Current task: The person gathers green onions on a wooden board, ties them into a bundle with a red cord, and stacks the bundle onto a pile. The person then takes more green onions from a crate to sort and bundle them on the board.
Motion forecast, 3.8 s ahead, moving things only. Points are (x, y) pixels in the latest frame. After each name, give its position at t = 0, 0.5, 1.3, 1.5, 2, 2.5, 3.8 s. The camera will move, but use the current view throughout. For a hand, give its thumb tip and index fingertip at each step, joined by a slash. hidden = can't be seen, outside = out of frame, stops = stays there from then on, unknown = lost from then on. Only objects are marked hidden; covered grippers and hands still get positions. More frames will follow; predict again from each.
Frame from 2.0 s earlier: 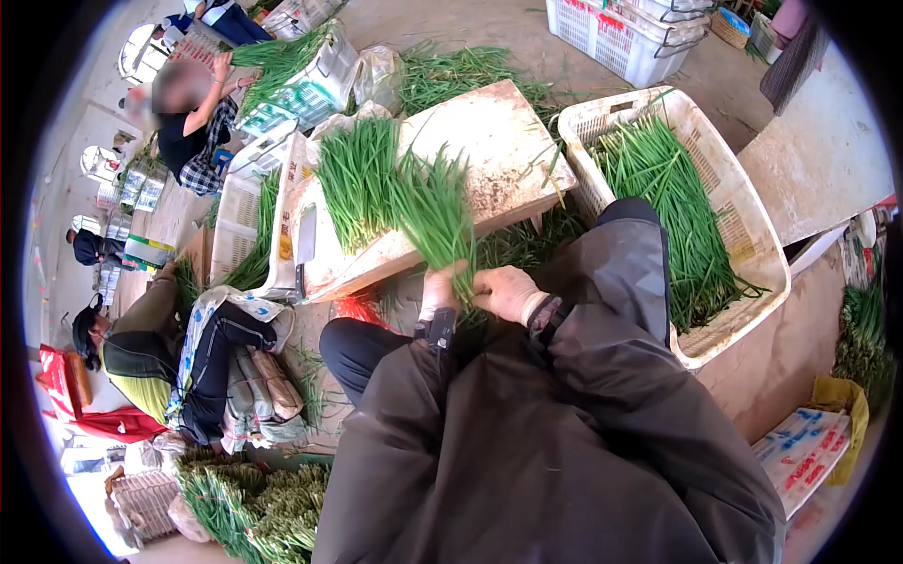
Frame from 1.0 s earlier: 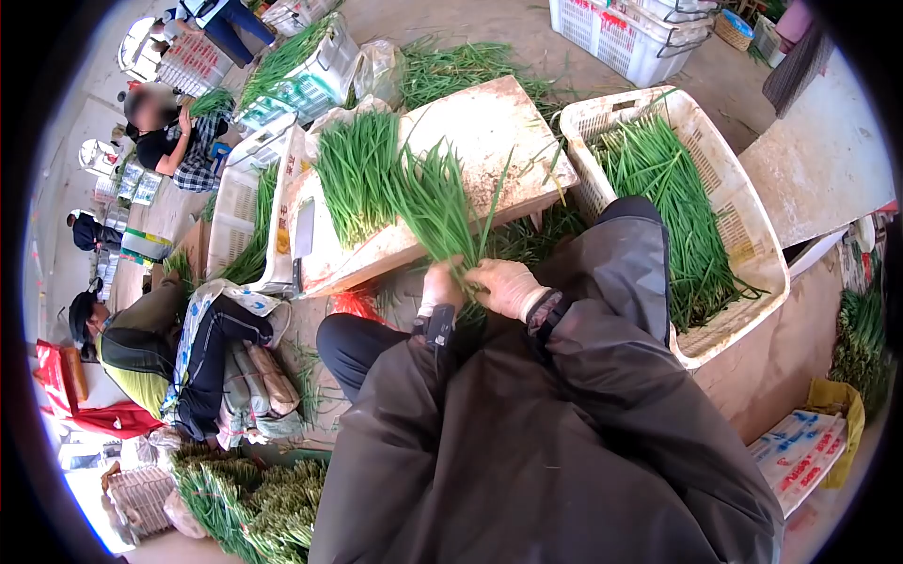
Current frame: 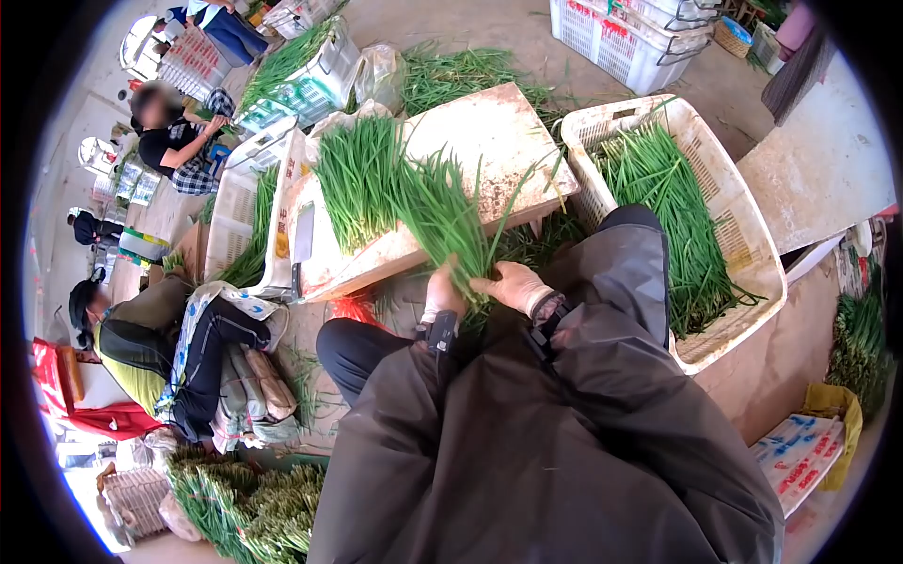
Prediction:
left hand: (451, 255)/(466, 250) (421, 256)/(456, 242) (461, 265)/(466, 257) (463, 266)/(469, 258) (468, 273)/(474, 267) stops
right hand: (473, 281)/(491, 277) (479, 268)/(479, 274) (477, 273)/(477, 272) (474, 276)/(478, 274) (485, 286)/(485, 283) (468, 297)/(466, 280) (479, 289)/(482, 291)

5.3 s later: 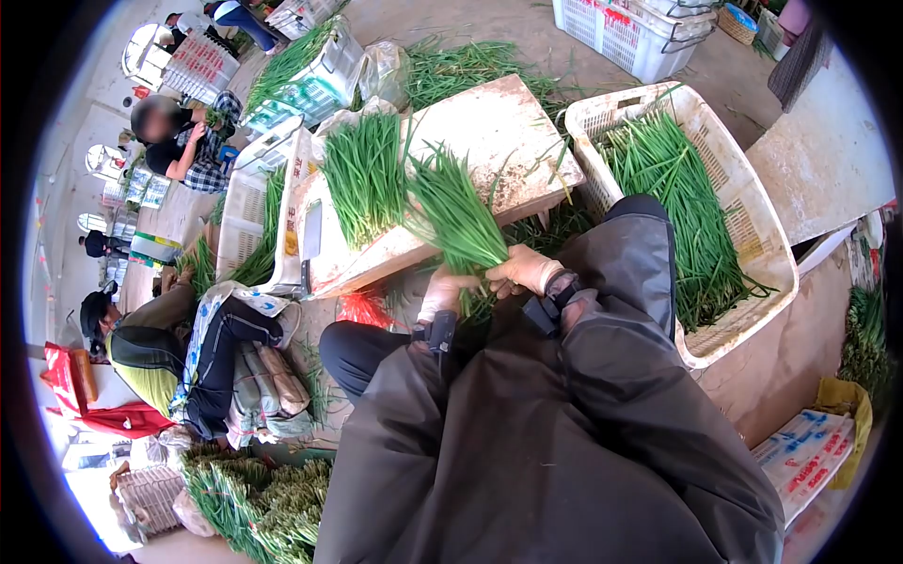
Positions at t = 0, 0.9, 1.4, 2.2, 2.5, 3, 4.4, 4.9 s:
small bunch of green onions: (459, 221) (463, 219) (462, 219) (456, 226) (446, 223) (443, 227) (459, 166) (446, 154)
left hand: (476, 281)/(476, 257) (464, 266)/(477, 262) (465, 270)/(466, 258) (451, 261)/(461, 255) (482, 259)/(480, 250) (456, 256)/(471, 248) (466, 229)/(483, 212) (465, 198)/(466, 188)
right hand: (486, 275)/(486, 278) (482, 274)/(483, 272) (483, 287)/(483, 281) (486, 286)/(492, 275) (482, 309)/(491, 276) (489, 233)/(494, 246) (459, 231)/(470, 215) (443, 198)/(446, 181)

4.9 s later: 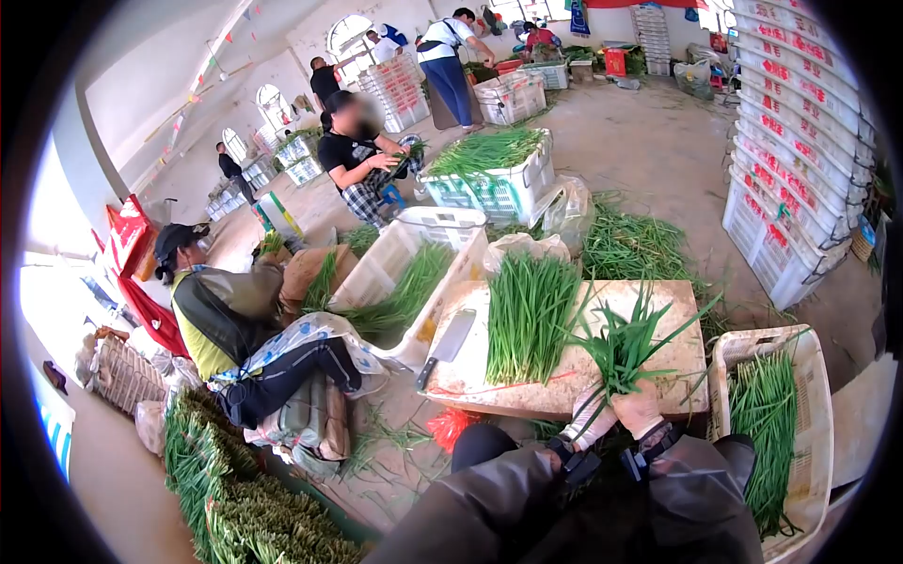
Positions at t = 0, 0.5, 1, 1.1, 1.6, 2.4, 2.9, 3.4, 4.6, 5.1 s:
small bunch of green onions: (624, 352) (629, 346) (644, 334) (640, 352) (624, 358) (596, 358) (602, 358) (603, 362) (600, 359) (617, 341)
left hand: (618, 396)/(622, 386) (621, 390)/(626, 380) (631, 425)/(632, 396) (624, 435)/(634, 411) (614, 430)/(622, 410) (610, 402)/(614, 391) (612, 404)/(619, 391) (608, 412)/(620, 402) (606, 398)/(612, 392) (624, 401)/(620, 379)
right hand: (608, 394)/(616, 379) (617, 386)/(617, 373) (625, 392)/(614, 378) (624, 395)/(615, 381) (628, 341)/(630, 331) (603, 381)/(614, 379) (611, 380)/(617, 369) (607, 393)/(614, 383) (679, 329)/(692, 320) (595, 394)/(604, 372)

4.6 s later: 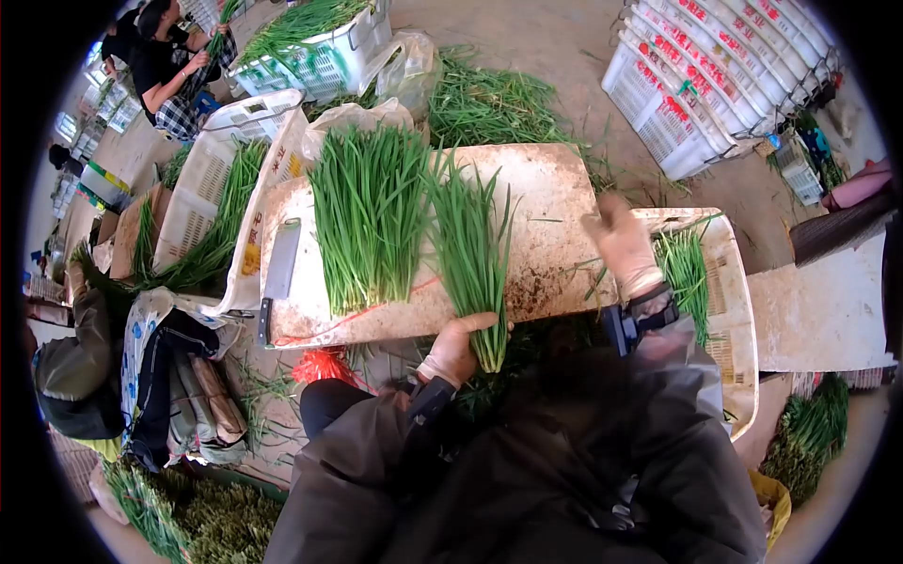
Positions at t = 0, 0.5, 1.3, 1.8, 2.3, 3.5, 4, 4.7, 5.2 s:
small bunch of green onions: (474, 262) (496, 239) (485, 213) (459, 189) (405, 196) hidden hidden hidden hidden
red cord: (350, 319) (350, 319) (350, 319) (350, 319) hidden hidden hidden hidden (421, 290)
left hand: (494, 316)/(500, 304) (521, 321)/(507, 288) (476, 317)/(433, 257) (365, 246)/(305, 228) (361, 250)/(313, 228) (384, 249)/(319, 220) (382, 251)/(322, 220) (388, 255)/(330, 227) (314, 289)/(304, 274)
right hand: (583, 216)/(598, 202) (479, 325)/(485, 285) (463, 249)/(467, 239) (438, 209)/(439, 207) (382, 216)/(385, 212) (360, 202)/(377, 216) (401, 249)/(402, 240) (417, 254)/(418, 247) (439, 286)/(438, 273)

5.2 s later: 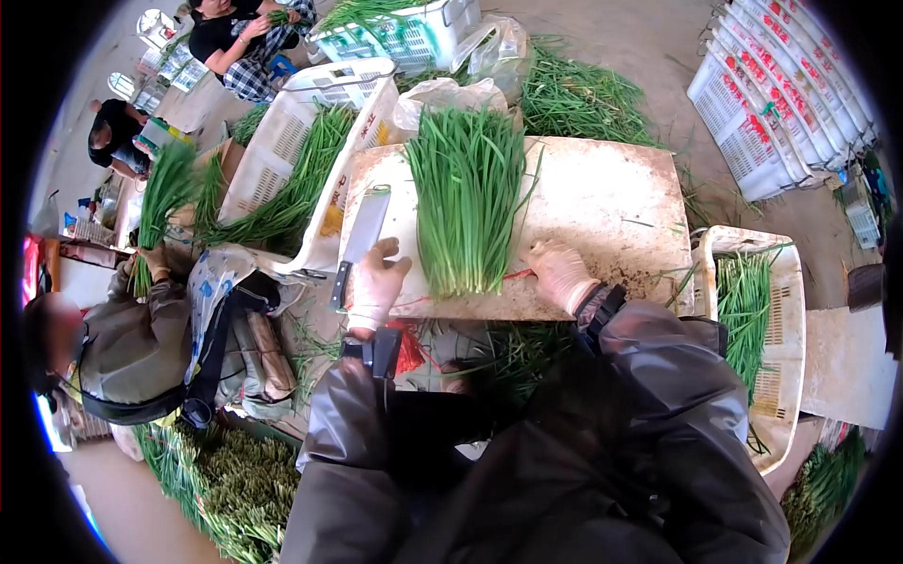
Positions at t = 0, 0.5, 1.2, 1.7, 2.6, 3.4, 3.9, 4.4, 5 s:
large bunch of green onions: (467, 202) (467, 202) (467, 202) (467, 202) (467, 202) (467, 202) (467, 202) (486, 206) (505, 231)
red cord: (514, 275) (511, 274) (522, 248) (519, 247) (527, 236) (526, 223) hidden hidden hidden
left hand: (405, 260)/(394, 243) (402, 306)/(395, 297) (416, 263)/(416, 252) (346, 253)/(345, 237) (399, 243)/(392, 244) (410, 224)/(414, 235) (434, 212)/(435, 215) (499, 254)/(484, 251) (527, 284)/(513, 273)
right hand: (533, 274)/(534, 261) (543, 267)/(539, 262) (561, 244)/(560, 238) (564, 245)/(564, 237) (576, 234)/(580, 218) (578, 207)/(581, 200) (503, 201)/(509, 199) (490, 231)/(495, 233) (525, 260)/(524, 251)

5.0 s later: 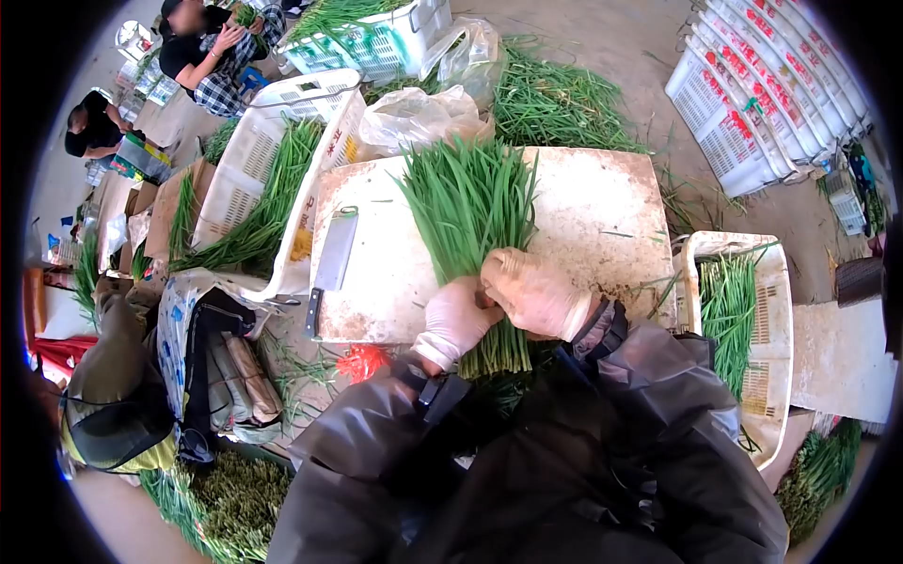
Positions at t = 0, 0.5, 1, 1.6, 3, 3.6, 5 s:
large bunch of green onions: (477, 251) (476, 249) (476, 252) (474, 253) (474, 254) (472, 254) (495, 252)
red cord: hidden hidden hidden (477, 293) (467, 297) (470, 294) (512, 292)
left hand: (500, 311)/(486, 299) (488, 294)/(480, 294) (487, 290)/(483, 295) (490, 313)/(476, 299) (466, 307)/(462, 286) (466, 288)/(464, 291) (485, 315)/(477, 294)
right hand: (496, 291)/(495, 280) (487, 295)/(490, 282) (492, 304)/(496, 293) (482, 298)/(488, 292) (474, 300)/(475, 298) (476, 303)/(478, 290) (533, 273)/(540, 268)

